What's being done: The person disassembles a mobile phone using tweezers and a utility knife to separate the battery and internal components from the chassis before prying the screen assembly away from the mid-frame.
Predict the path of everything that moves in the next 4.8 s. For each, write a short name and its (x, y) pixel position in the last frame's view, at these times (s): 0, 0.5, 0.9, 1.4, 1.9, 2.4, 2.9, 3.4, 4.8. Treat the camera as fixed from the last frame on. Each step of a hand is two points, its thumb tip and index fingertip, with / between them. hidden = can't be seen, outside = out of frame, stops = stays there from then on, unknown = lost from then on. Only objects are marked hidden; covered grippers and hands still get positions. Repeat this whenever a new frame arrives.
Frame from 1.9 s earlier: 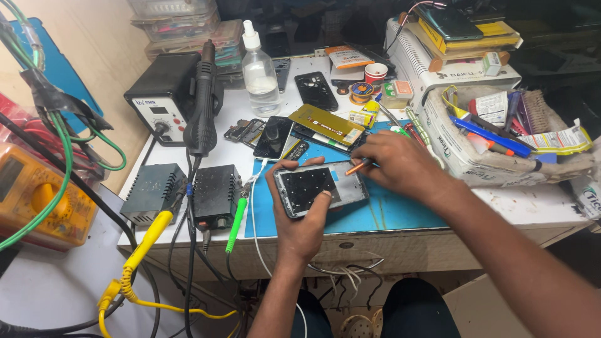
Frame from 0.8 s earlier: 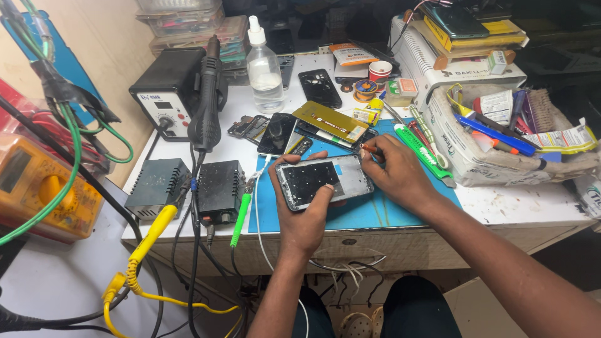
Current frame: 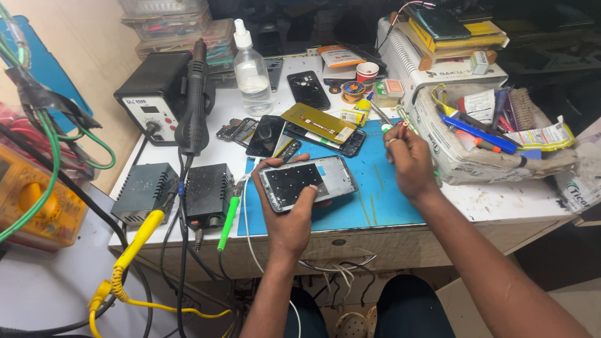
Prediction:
grey phone mid-frame with black panel: (307, 183) (310, 184) (318, 189) (319, 192) (317, 189) (312, 186) (316, 190) (314, 190) (331, 172)
copper-handled precision knife: (398, 131) (379, 149) (367, 159) (336, 157) (344, 157) (404, 150) (358, 159) (341, 156) (402, 186)
left hand: (311, 190)/(280, 161) (313, 191)/(282, 162) (323, 195)/(296, 166) (327, 197)/(300, 167) (324, 195)/(297, 166) (317, 195)/(288, 163) (321, 197)/(295, 166) (319, 195)/(294, 164) (323, 148)/(300, 137)
right hand: (391, 138)/(388, 145) (360, 155)/(363, 165) (352, 165)/(354, 162) (351, 167)/(354, 162) (348, 169)/(357, 157) (383, 150)/(398, 172) (357, 171)/(355, 161) (349, 171)/(358, 161) (385, 185)/(382, 178)

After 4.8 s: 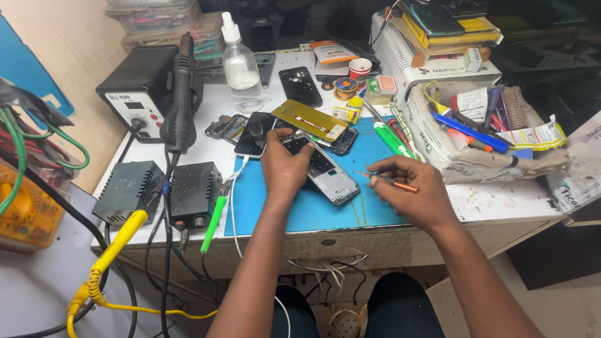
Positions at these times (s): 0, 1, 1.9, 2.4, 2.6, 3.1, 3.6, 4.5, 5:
right hand: (374, 182)/(371, 174) (375, 183)/(377, 185) (370, 187)/(374, 187) (370, 186)/(375, 186) (369, 186)/(375, 187) (370, 184)/(376, 187) (369, 182)/(374, 185) (368, 190)/(369, 183) (369, 190)/(367, 184)

